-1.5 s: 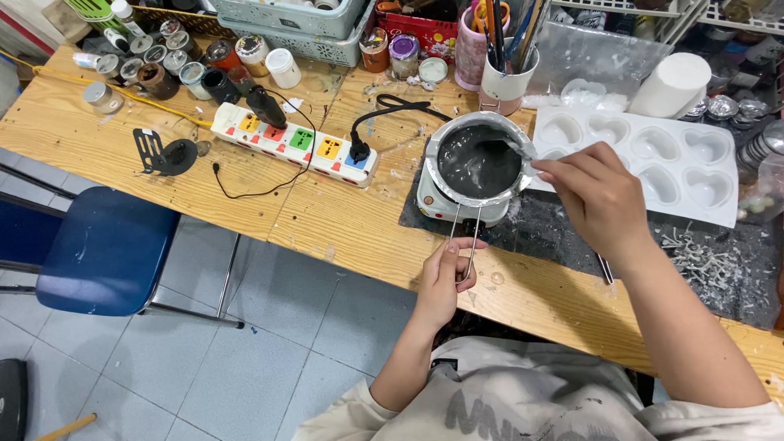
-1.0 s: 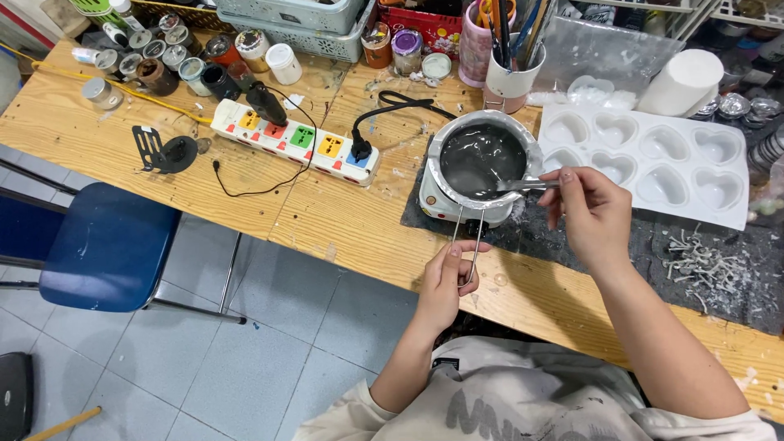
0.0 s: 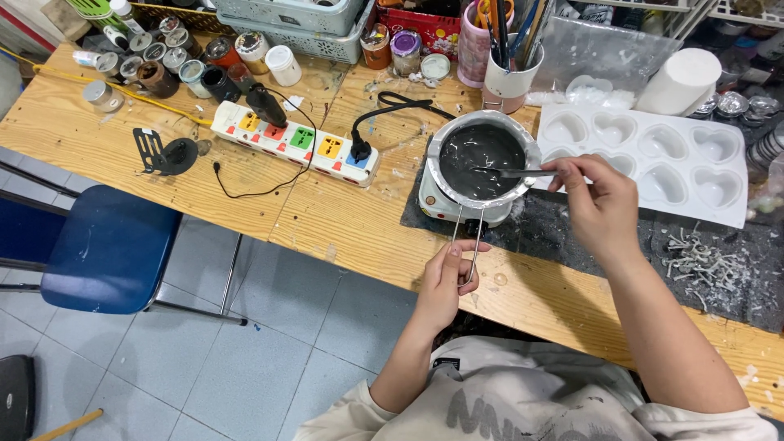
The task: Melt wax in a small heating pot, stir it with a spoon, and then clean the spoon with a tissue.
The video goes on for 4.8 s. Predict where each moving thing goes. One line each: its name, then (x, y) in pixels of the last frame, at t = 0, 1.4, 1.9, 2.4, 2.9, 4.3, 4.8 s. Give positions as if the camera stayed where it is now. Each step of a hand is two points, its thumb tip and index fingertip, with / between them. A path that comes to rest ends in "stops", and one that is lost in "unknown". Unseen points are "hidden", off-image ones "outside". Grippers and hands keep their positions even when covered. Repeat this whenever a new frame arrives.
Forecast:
metal spoon: (514, 173) (529, 148) (514, 170) (528, 180) (509, 183) (536, 142) (524, 181)
right hand: (561, 165)/(547, 167) (558, 167)/(555, 164) (556, 162)/(544, 161) (549, 174)/(545, 177) (578, 171)/(556, 179) (575, 147)/(566, 149) (569, 163)/(552, 171)

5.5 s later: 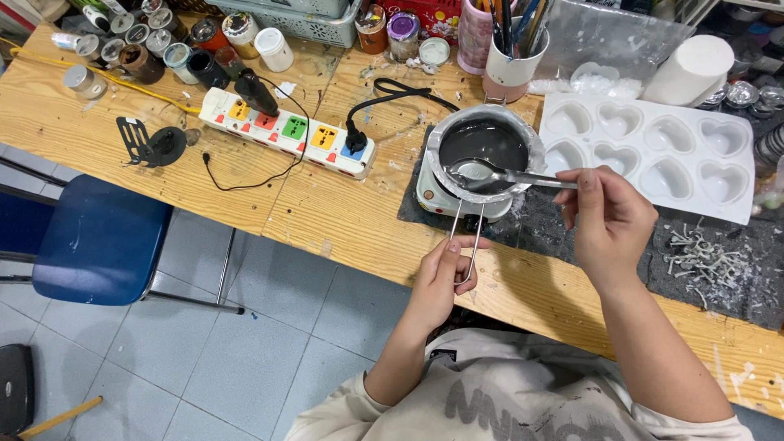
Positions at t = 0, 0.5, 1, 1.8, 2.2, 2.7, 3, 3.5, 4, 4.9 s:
metal spoon: (514, 176) (512, 188) (506, 191) (507, 193) (516, 185) (637, 196) outside (763, 198) (514, 148) (518, 147)
right hand: (587, 173)/(564, 176) (563, 199)/(553, 199) (551, 213)/(545, 211) (558, 214)/(547, 211) (594, 175)/(570, 181) (749, 219)/(711, 220) outside outside (531, 153)/(524, 149) (522, 106)/(535, 120)

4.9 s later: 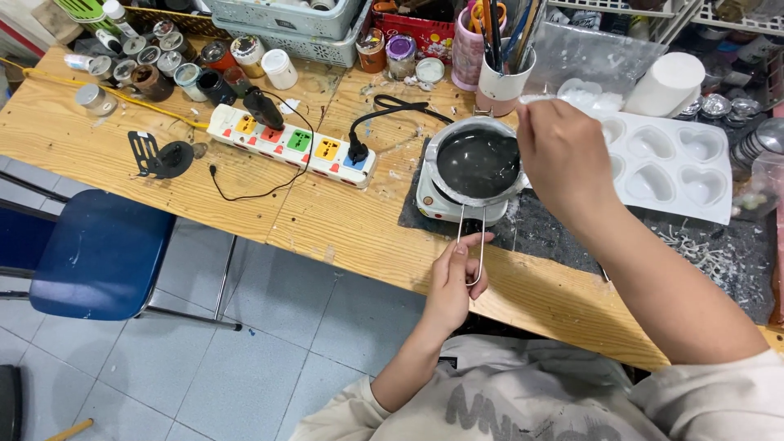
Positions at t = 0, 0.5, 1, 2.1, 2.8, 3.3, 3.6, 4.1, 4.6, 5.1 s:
metal spoon: (517, 149) (476, 113) (458, 151) (478, 177) (502, 137) (436, 131) (445, 160) (498, 116) (516, 157) (504, 154)
left hand: (461, 242)/(492, 239) (463, 250)/(487, 268) (440, 238)/(455, 268) (432, 233)/(459, 241) (395, 195)/(403, 184) (379, 185)/(396, 170) (378, 184)/(394, 168) (378, 186)/(396, 170) (393, 194)/(402, 181) (409, 212)/(413, 199)
right hand: (520, 112)/(532, 124) (474, 73)/(492, 86) (469, 135)/(468, 132) (497, 167)/(493, 166) (502, 105)/(517, 112) (430, 106)/(438, 105) (450, 151)/(439, 146) (522, 103)/(512, 95) (531, 150)/(541, 159) (523, 155)/(518, 155)

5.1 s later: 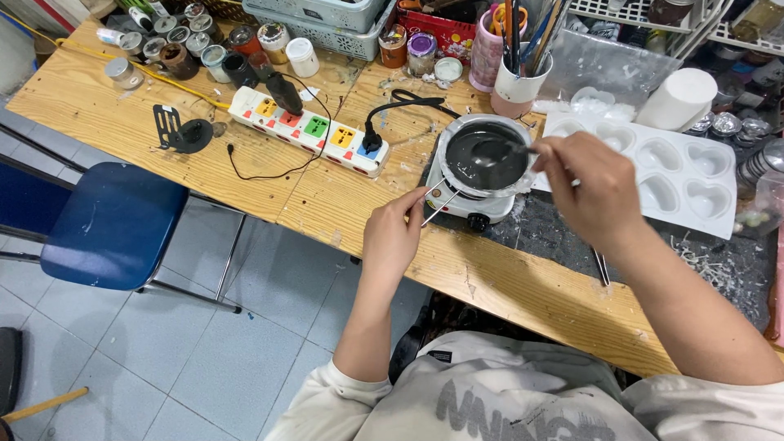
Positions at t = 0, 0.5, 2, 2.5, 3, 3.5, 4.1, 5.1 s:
metal spoon: (521, 148) (528, 167) (542, 156) (515, 156) (540, 167) (523, 178) (528, 177) (524, 193)
left hand: (421, 200)/(427, 188) (434, 216)/(438, 196) (448, 230)/(447, 218) stops
right hand: (539, 150)/(535, 150) (563, 150)/(550, 157) (576, 152)/(569, 153) (572, 141)/(556, 145) (565, 164)/(561, 165) (585, 164)/(567, 172) (592, 166)/(574, 171) (572, 202)/(563, 202)

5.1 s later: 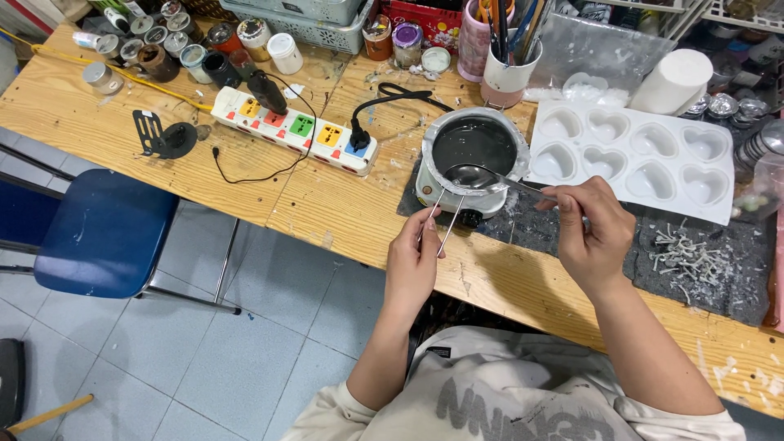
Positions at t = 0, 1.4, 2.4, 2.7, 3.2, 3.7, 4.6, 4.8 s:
metal spoon: (508, 184) (772, 236) (546, 123) (557, 130) (505, 149) (502, 143) (582, 132) (584, 136)
left hand: (435, 223)/(439, 211) (469, 238)/(467, 212) (457, 244)/(463, 225) (456, 242)/(460, 223) (459, 243)/(462, 222) (456, 239)/(469, 229) (439, 228)/(469, 233) (439, 227)/(470, 233)
right hand: (558, 191)/(549, 191) outside (588, 121)/(576, 123) (598, 133)/(591, 140) (524, 152)/(526, 145) (516, 170)/(513, 156) (627, 130)/(611, 138) (629, 137)/(616, 140)

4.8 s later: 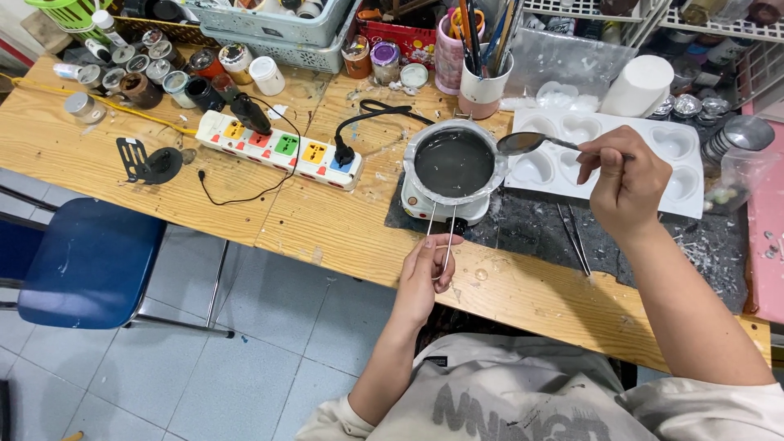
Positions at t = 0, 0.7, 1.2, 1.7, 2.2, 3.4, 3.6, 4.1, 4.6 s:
right hand: (604, 143)/(591, 146) (598, 141)/(583, 150) (601, 145)/(587, 150) (601, 155)/(584, 162) (613, 142)/(600, 140) (599, 139)/(579, 145) (613, 140)/(594, 143) (623, 141)/(603, 145) (612, 129)/(592, 134)

